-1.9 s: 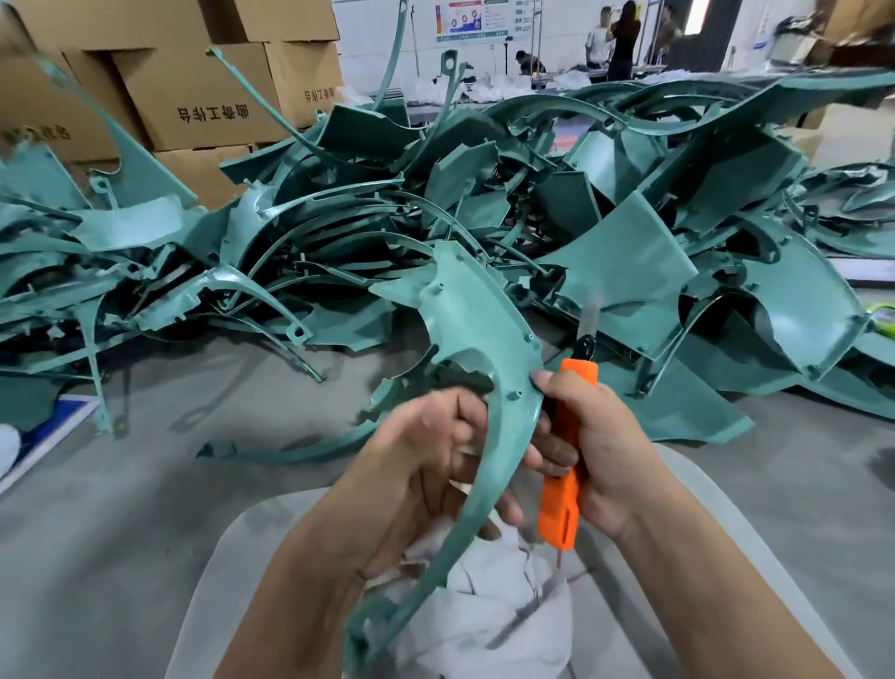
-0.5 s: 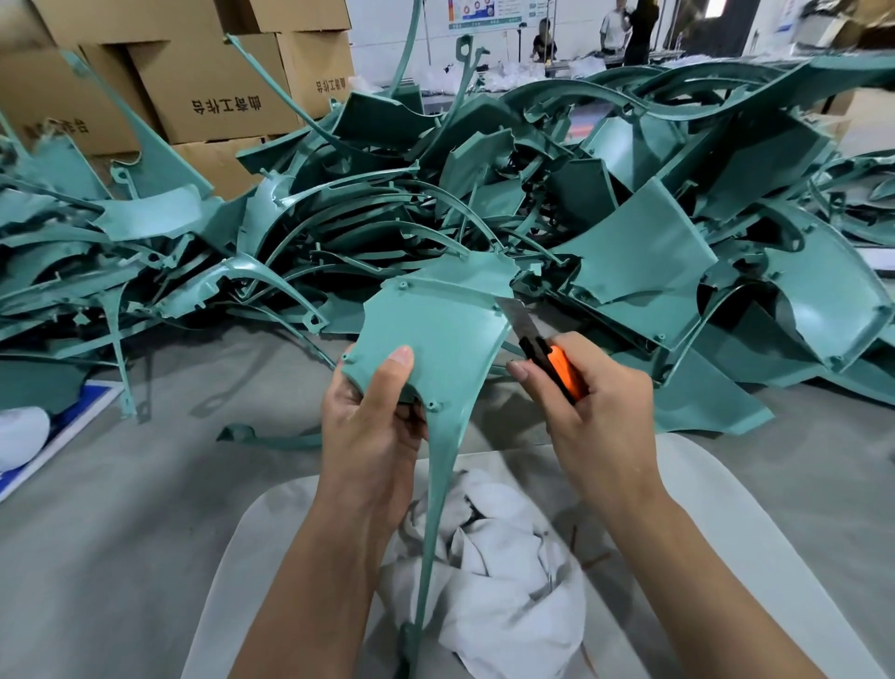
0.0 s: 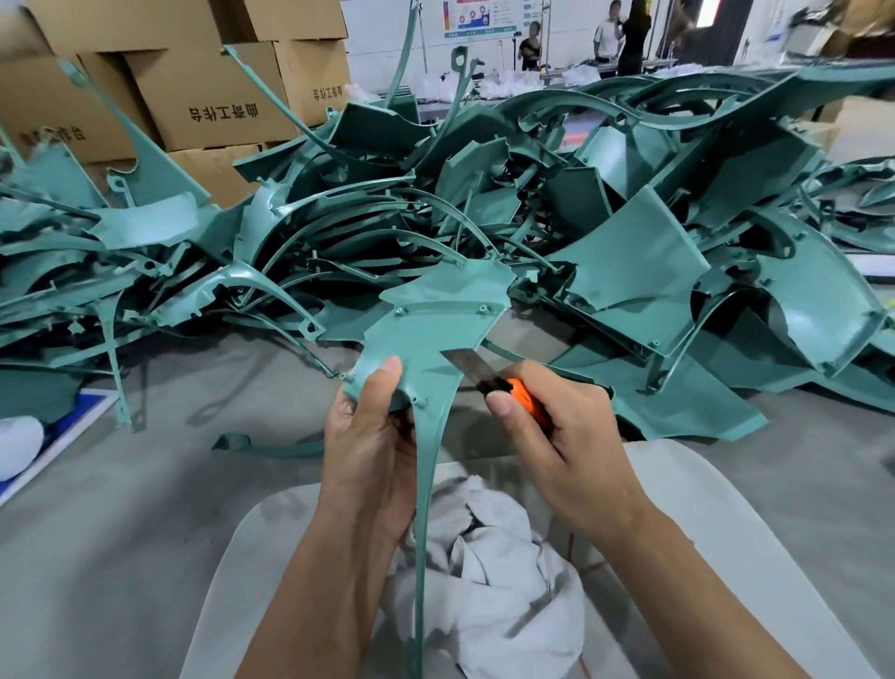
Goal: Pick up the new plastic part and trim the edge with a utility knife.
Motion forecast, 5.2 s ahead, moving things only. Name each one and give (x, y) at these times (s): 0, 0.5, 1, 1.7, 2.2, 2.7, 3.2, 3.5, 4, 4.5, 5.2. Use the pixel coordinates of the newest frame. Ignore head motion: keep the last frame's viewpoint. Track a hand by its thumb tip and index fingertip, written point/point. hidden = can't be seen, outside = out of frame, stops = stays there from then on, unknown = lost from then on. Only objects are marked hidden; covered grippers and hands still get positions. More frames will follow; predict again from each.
green plastic part with long curved arm: (424, 357) (371, 341) (417, 353) (318, 338) (238, 332) (192, 343) (353, 315) (316, 350) (347, 320) (437, 328) (423, 327)
orange utility knife: (517, 396) (564, 357) (524, 370) (458, 438) (449, 464) (540, 384) (582, 416) (605, 445) (573, 374) (547, 375) (559, 375)
left hand: (402, 358)/(410, 353) (348, 348)/(347, 348) (401, 354)/(397, 350) (297, 345)/(299, 352) (216, 346)/(233, 353) (178, 364)/(198, 366) (315, 342)/(327, 314) (351, 366)/(296, 319) (372, 371)/(363, 341) (459, 386)/(458, 375) (439, 383)/(445, 374)
right hand: (494, 381)/(509, 412) (542, 357)/(553, 387) (514, 370)/(520, 399) (452, 433)/(434, 425) (450, 450)/(428, 444) (520, 385)/(508, 381) (518, 385)/(514, 363) (559, 389)/(532, 393) (560, 363)/(563, 408) (539, 372)/(553, 416) (549, 369)/(566, 412)

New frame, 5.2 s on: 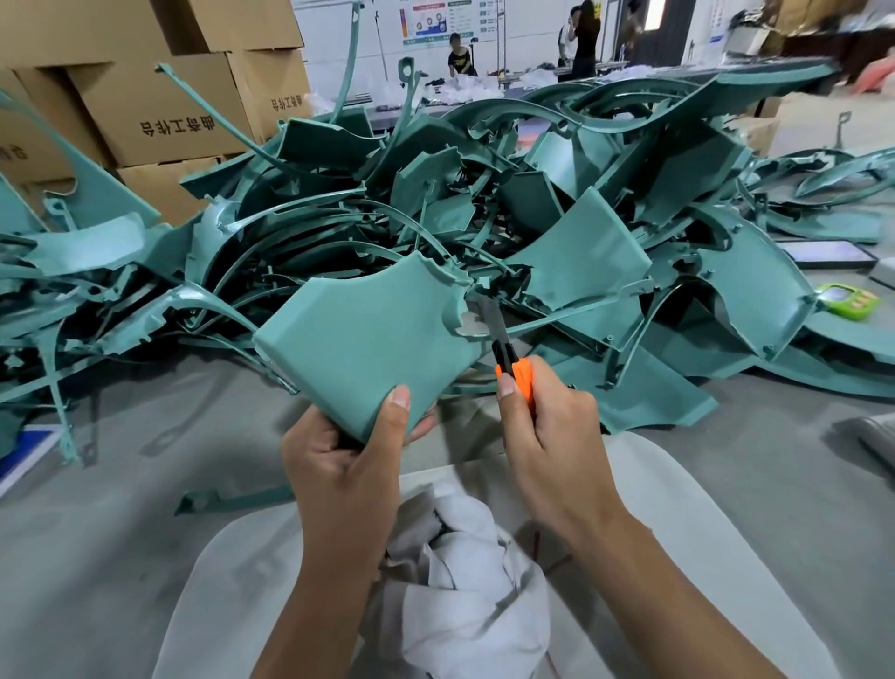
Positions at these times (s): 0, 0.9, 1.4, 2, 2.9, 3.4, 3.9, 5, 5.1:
green plastic part with long curved arm: (375, 340) (359, 336) (360, 345) (416, 348) (420, 375) (423, 381) (432, 393) (442, 395) (442, 392)
orange utility knife: (513, 378) (568, 368) (600, 361) (512, 437) (503, 446) (501, 462) (510, 389) (522, 379) (527, 376)
left hand: (395, 394)/(400, 386) (372, 388)/(380, 384) (366, 388)/(361, 418) (419, 400)/(416, 410) (450, 419)/(465, 451) (440, 418)/(450, 426) (448, 422)/(458, 410) (449, 433)/(466, 410) (448, 436)/(468, 411)
right hand: (504, 373)/(521, 414) (560, 359)/(570, 388) (591, 351)/(598, 390) (503, 373)/(484, 412) (484, 383)/(470, 417) (474, 394)/(462, 431) (499, 378)/(509, 420) (514, 374)/(525, 408) (519, 372)/(530, 405)

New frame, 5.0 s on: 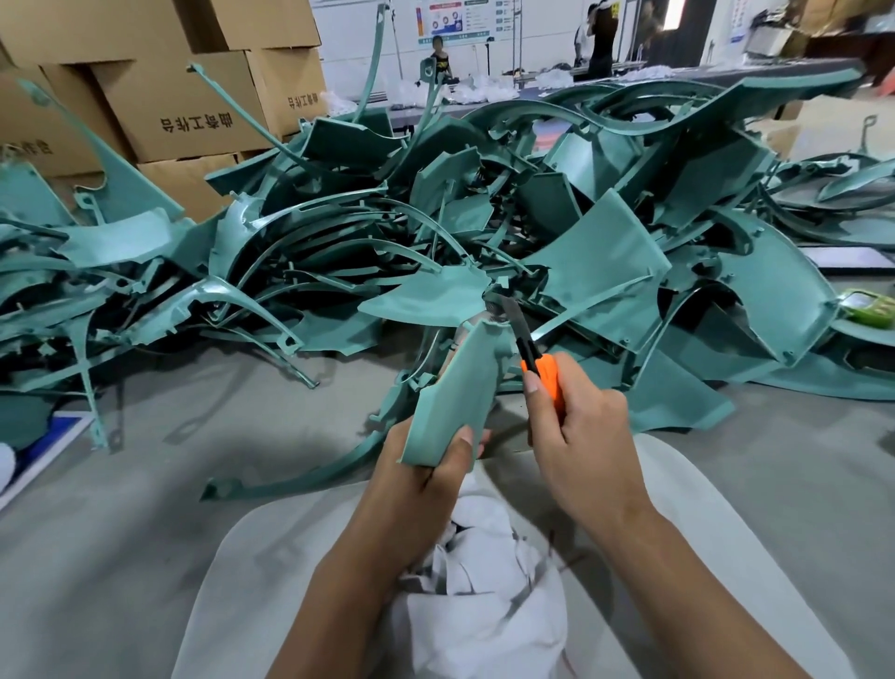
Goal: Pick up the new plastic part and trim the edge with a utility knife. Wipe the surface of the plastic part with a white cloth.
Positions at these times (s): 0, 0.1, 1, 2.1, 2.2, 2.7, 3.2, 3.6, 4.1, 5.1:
green plastic part with long curved arm: (461, 392) (461, 389) (472, 388) (280, 353) (288, 353) (528, 413) (549, 446) (543, 430) (467, 391) (496, 424)
orange utility knife: (541, 378) (546, 375) (541, 450) (596, 510) stops
white cloth: (482, 588) (482, 588) (482, 588) (450, 574) (450, 527) (587, 382) (602, 347) (615, 346) (576, 385) (592, 374)
left hand: (467, 429)/(485, 407) (467, 432)/(486, 408) (462, 408)/(466, 335) (283, 375)/(303, 346) (304, 373)/(322, 350) (526, 395)/(531, 357) (531, 449)/(526, 380) (507, 419)/(437, 351) (441, 393)/(404, 355) (476, 421)/(424, 344)
right hand: (532, 373)/(542, 407) (537, 371)/(548, 404) (520, 372)/(488, 405) (450, 554)/(415, 535) (459, 505)/(426, 477) (567, 364)/(545, 348) (599, 336)/(580, 341) (615, 320)/(594, 351) (553, 364)/(563, 386) (568, 344)/(538, 353)

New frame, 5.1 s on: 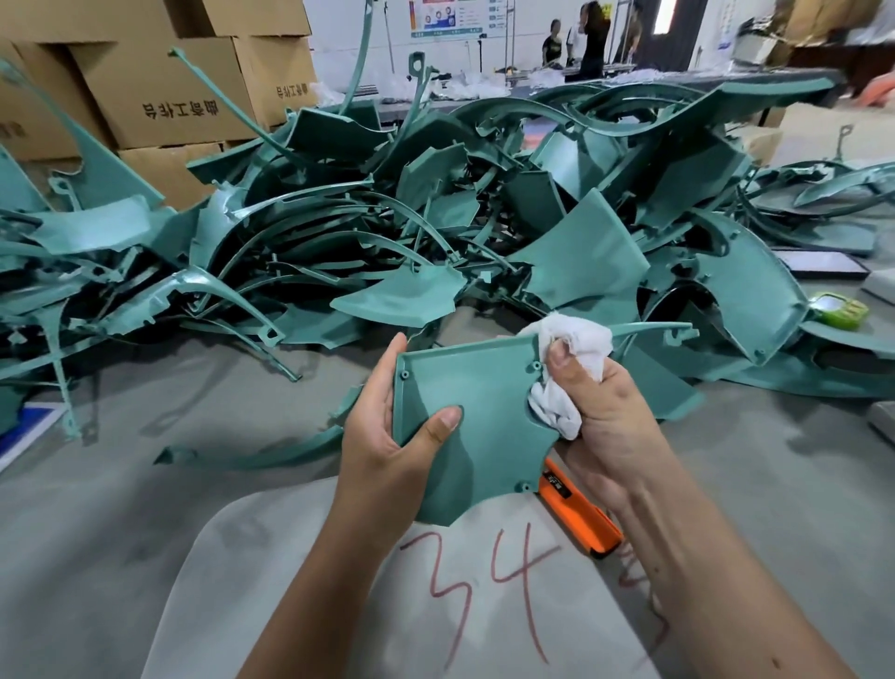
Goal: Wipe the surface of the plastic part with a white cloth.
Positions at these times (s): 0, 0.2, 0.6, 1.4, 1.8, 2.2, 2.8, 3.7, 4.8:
green plastic part with long curved arm: (475, 417) (465, 417) (482, 419) (410, 371) (436, 396) (464, 397) (565, 452) (464, 383) (442, 441)
white cloth: (566, 367) (549, 368) (592, 350) (662, 346) (696, 325) (736, 321) (620, 348) (570, 354) (527, 411)
left hand: (456, 414)/(406, 337) (448, 412)/(404, 339) (458, 418)/(410, 342) (384, 382)/(351, 319) (413, 400)/(365, 320) (443, 402)/(422, 338) (533, 458)/(537, 466) (441, 393)/(389, 342) (417, 398)/(407, 369)
right hand: (547, 339)/(519, 348) (532, 350)/(487, 359) (583, 323)/(550, 322) (681, 324)/(648, 332) (664, 304)/(651, 311) (713, 338)/(754, 297) (635, 315)/(617, 324) (570, 327)/(546, 331) (494, 401)/(531, 429)

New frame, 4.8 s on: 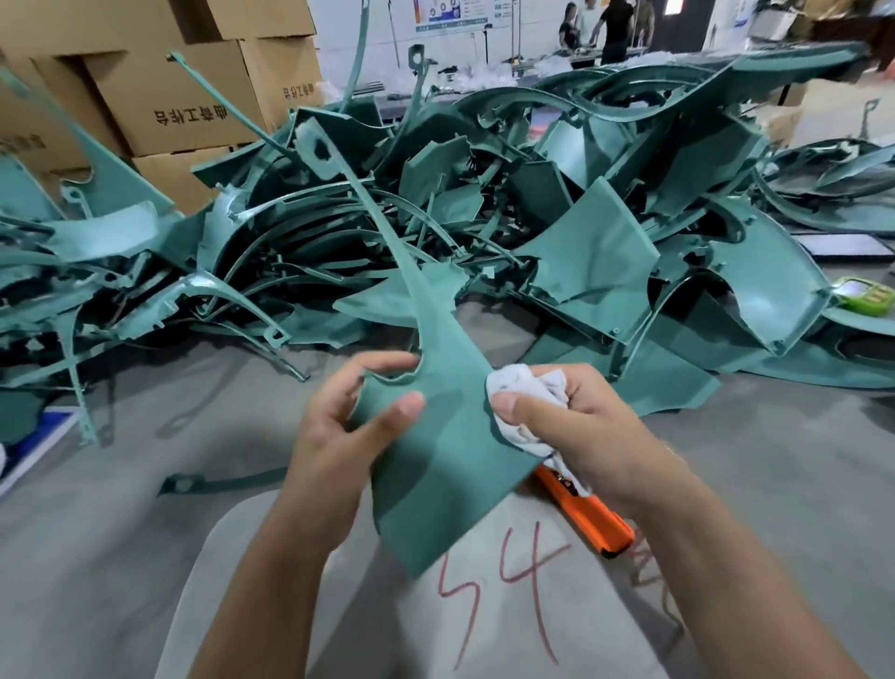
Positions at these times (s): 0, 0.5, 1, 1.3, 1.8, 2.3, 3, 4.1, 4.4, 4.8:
green plastic part with long curved arm: (445, 441) (433, 400) (410, 386) (440, 393) (413, 361) (370, 341) (459, 429) (394, 378) (352, 369) (226, 402)
white cloth: (531, 409) (533, 393) (513, 410) (529, 390) (512, 400) (481, 414) (573, 407) (483, 441) (472, 482) (449, 443)
left hand: (418, 398)/(410, 368) (394, 373)/(385, 372) (367, 369)/(357, 364) (419, 389)/(405, 374) (393, 383)/(379, 360) (356, 368)/(339, 355) (374, 366)/(465, 402) (380, 378)/(361, 359) (335, 363)/(314, 354) (200, 407)/(180, 395)
right hand: (497, 399)/(535, 427) (531, 341)/(487, 392) (519, 355)/(466, 381) (511, 356)/(478, 365) (489, 361)/(467, 395) (477, 378)/(457, 394) (533, 366)/(518, 395) (476, 384)/(449, 411) (422, 473)/(436, 496) (431, 415)/(465, 381)

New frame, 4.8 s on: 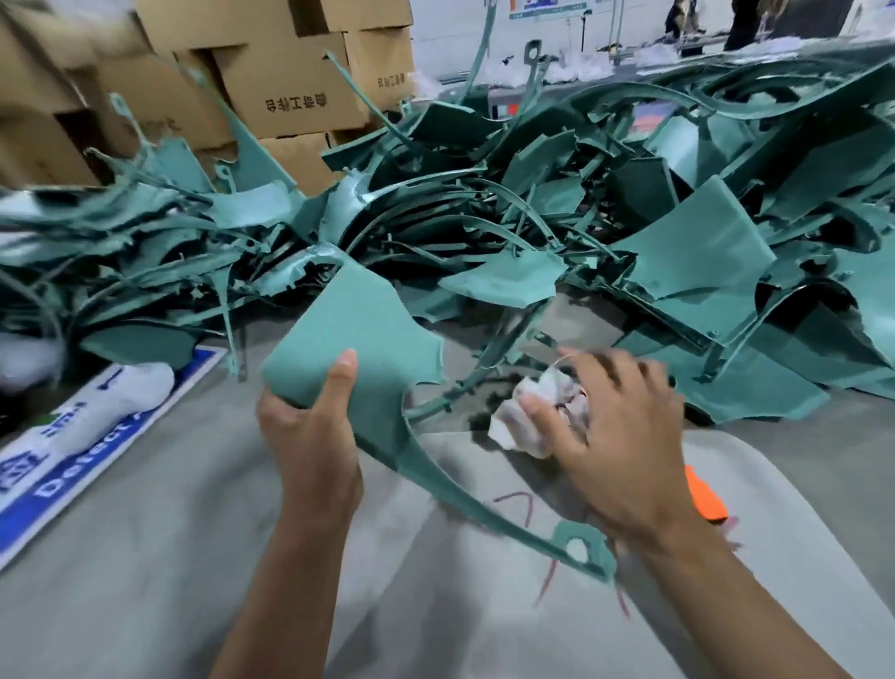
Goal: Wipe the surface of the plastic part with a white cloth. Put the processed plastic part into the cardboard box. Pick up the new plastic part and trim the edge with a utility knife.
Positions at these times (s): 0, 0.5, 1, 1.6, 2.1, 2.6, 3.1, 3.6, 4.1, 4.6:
green plastic part with long curved arm: (361, 350) outside outside outside hidden hidden hidden hidden hidden hidden
orange utility knife: (702, 494) (702, 494) (702, 494) (702, 494) (702, 494) (702, 494) (684, 475) (668, 456) (648, 373) (641, 384)
white cloth: (543, 413) hidden hidden hidden (564, 437) stops
green plastic part with long curved arm: (489, 357) (489, 357) (489, 357) (489, 357) (489, 357) (484, 350) (415, 333) (503, 414) (507, 415) (502, 344)
left hand: (343, 351)/(327, 340) outside outside unknown
right hand: (536, 383)/(561, 361) outside outside outside outside (602, 361)/(600, 377) (588, 381)/(589, 370) (626, 434)/(631, 395) (587, 367)/(580, 357) (586, 352)/(597, 362)

